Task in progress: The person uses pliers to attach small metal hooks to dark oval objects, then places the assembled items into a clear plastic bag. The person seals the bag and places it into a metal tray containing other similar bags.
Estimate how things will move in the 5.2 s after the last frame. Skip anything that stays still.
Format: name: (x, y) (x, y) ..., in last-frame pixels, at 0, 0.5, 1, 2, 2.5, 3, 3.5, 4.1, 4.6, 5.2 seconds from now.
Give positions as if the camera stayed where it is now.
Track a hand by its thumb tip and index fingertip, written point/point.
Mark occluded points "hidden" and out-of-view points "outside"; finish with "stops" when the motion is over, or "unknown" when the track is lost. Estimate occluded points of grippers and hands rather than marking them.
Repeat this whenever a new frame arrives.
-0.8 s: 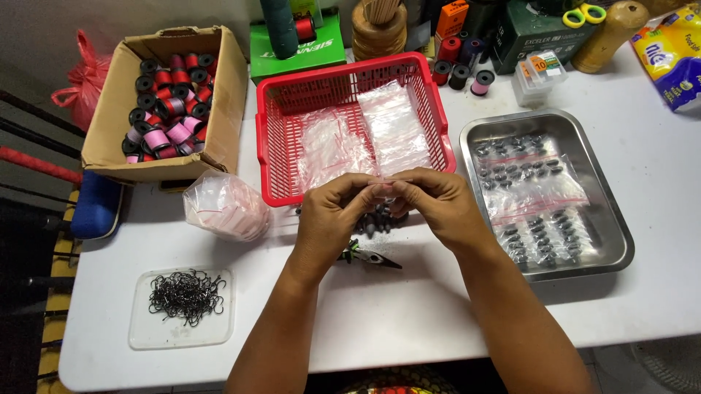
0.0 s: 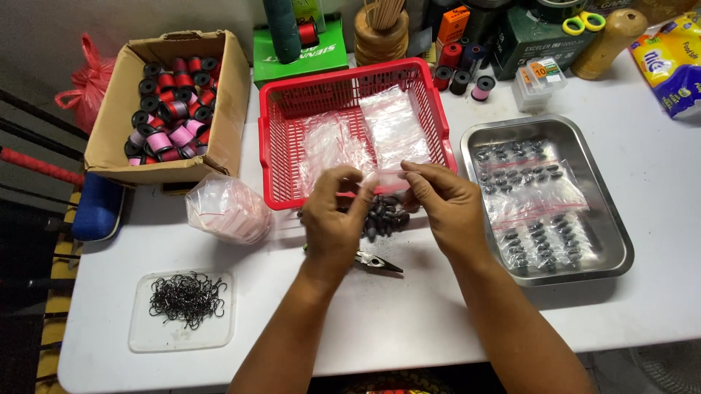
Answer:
small clear zip bag with red seal: (388, 182) (392, 180) (398, 198) (394, 200) (400, 182) (403, 184) (396, 191) (540, 168) (542, 178) (535, 178)
left hand: (372, 182)/(360, 174) (384, 186)/(382, 170) (395, 188)/(394, 180) (384, 192)/(386, 188) (401, 207)/(399, 194) (403, 210)/(402, 197) (403, 209)/(403, 195) (421, 229)/(422, 209) (425, 230)/(424, 216) (424, 230)/(423, 215)
right hand: (409, 178)/(404, 167) (410, 187)/(410, 157) (392, 193)/(396, 180) (404, 193)/(391, 190) (417, 169)/(403, 163) (408, 199)/(402, 179) (405, 195)/(405, 186) (532, 179)/(526, 178) (534, 182)/(527, 184) (531, 176)/(525, 179)

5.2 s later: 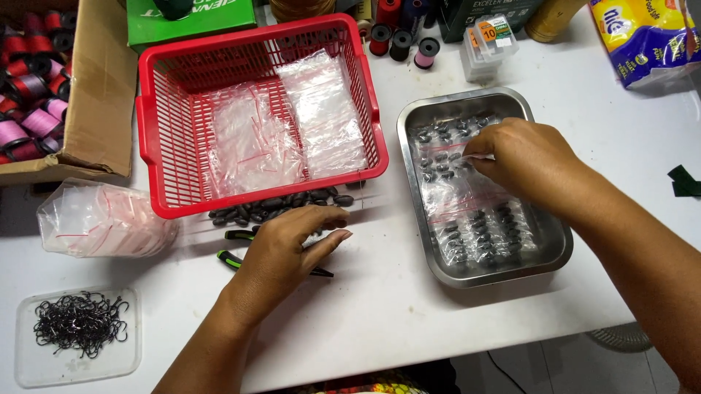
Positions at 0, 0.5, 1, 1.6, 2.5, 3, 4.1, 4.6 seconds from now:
small clear zip bag with red seal: (480, 161) (475, 182) (475, 182) (470, 182) (476, 187) (463, 177) (463, 188) (457, 187)
right hand: (475, 159)/(469, 162) (459, 224)/(458, 185) (445, 227)/(462, 182) (442, 232)/(460, 179) (495, 173)/(493, 163) (464, 182)/(467, 172) (464, 204)/(460, 186) (464, 200)/(459, 180)

